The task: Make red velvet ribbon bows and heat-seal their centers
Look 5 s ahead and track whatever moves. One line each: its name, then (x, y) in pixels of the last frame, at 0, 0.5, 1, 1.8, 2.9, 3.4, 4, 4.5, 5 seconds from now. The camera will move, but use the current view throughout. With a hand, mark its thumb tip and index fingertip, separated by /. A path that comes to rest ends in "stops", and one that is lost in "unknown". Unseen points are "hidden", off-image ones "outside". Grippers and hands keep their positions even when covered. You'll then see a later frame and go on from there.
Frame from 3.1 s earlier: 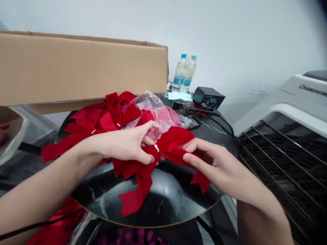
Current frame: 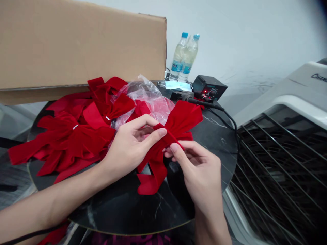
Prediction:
red velvet bow: (166, 136) (169, 137) (170, 137) (169, 141) (172, 141) (182, 137) (166, 144) stops
short red velvet strip: (169, 137) (171, 137) (172, 138) (170, 142) (174, 140) (183, 139) (167, 143) (181, 152) (178, 157)
left hand: (168, 132)/(162, 133) (167, 130)/(165, 132) (170, 131)/(164, 131) (171, 136)/(162, 130) (165, 149)/(169, 126) (162, 128)/(155, 129) (171, 152)/(161, 149) (169, 140)/(161, 141) (168, 140)/(154, 130)
right hand: (171, 145)/(170, 145) (174, 145)/(174, 148) (175, 146)/(176, 154) (174, 149)/(177, 158) (177, 147)/(181, 152) (185, 142)/(191, 153) (183, 176)/(170, 171) (176, 209)/(161, 209) (199, 166)/(195, 155)

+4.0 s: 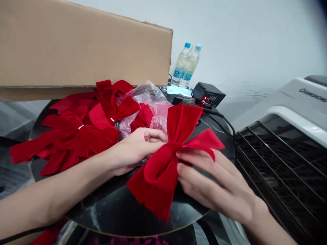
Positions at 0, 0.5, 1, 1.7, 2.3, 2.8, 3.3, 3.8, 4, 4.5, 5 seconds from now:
red velvet bow: (173, 147) (174, 147) (173, 148) (171, 152) (173, 159) (171, 162) (170, 163) (167, 163) (168, 164) (168, 164) (169, 154)
short red velvet strip: (174, 146) (187, 155) (184, 159) (179, 164) (179, 167) (175, 166) (171, 164) (168, 163) (166, 163) (165, 163) (175, 153)
left hand: (178, 155)/(168, 151) (176, 143)/(169, 144) (175, 143)/(161, 133) (175, 146)/(164, 138) (179, 157)/(166, 138) (177, 165)/(166, 143) (174, 168)/(165, 143) (172, 171)/(168, 146) (177, 172)/(168, 145) (176, 168)/(170, 149) (174, 158)/(170, 151)
right hand: (189, 178)/(177, 172) (183, 208)/(167, 210) (204, 169)/(201, 158) (226, 145)/(222, 138) (192, 171)/(179, 164) (181, 169)/(176, 166) (180, 170)/(173, 166) (173, 165)/(168, 162) (172, 165)/(169, 161) (172, 161)/(167, 161) (181, 162)/(183, 157)

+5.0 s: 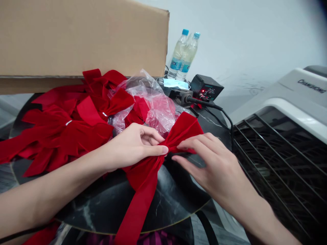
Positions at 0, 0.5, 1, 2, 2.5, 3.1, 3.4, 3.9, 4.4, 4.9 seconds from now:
red velvet bow: (167, 149) (167, 145) (168, 145) (165, 133) (165, 130) (164, 132) (165, 133) (155, 120) (154, 117) (163, 133)
short red velvet strip: (173, 148) (173, 143) (172, 145) (166, 136) (165, 134) (165, 134) (166, 135) (157, 121) (155, 117) (164, 134)
left hand: (172, 154)/(167, 147) (173, 149)/(165, 143) (172, 149)/(165, 142) (171, 137)/(162, 129) (166, 128)/(160, 118) (165, 131)/(159, 113) (165, 134)/(159, 113) (162, 120)/(146, 110) (159, 117)/(145, 108) (171, 136)/(163, 129)
right hand: (179, 158)/(181, 152) (180, 147)/(179, 143) (178, 147)/(177, 150) (172, 146)/(170, 143) (165, 143)/(165, 143) (172, 142)/(168, 137) (170, 141)/(167, 143) (164, 182)/(159, 179) (167, 210)/(170, 209) (167, 133)/(166, 139)

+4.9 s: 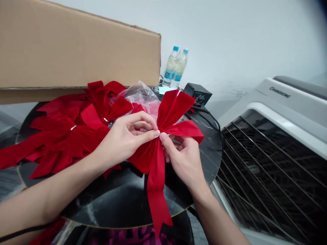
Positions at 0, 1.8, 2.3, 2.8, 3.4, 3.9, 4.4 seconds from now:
red velvet bow: (158, 133) (160, 147) stops
short red velvet strip: (159, 134) (160, 147) stops
black soldering iron: (196, 108) (219, 135) (208, 144) (194, 154) (190, 155) (186, 154) (188, 159)
left hand: (164, 134)/(158, 130) (159, 148)/(163, 144) (158, 151)/(164, 145) stops
right hand: (161, 133)/(161, 139) (225, 132)/(224, 134) unknown

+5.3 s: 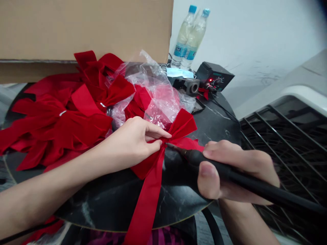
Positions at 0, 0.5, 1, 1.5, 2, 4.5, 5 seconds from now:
black soldering iron: (215, 167) (213, 167) (286, 116) (227, 86) (204, 88) (197, 71) (197, 71)
red velvet bow: (63, 113) (63, 113) (63, 113) (63, 113) (63, 113) hidden (135, 155)
right hand: (200, 158)/(204, 157) (194, 157)/(201, 157) (308, 101)/(314, 109) (231, 83)/(237, 88) (197, 89)/(200, 87) unknown

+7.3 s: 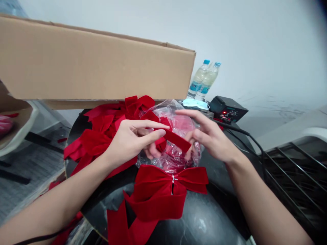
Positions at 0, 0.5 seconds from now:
short red velvet strip: (177, 140) (166, 130)
right hand: (187, 135)/(177, 113) (167, 146)/(173, 126)

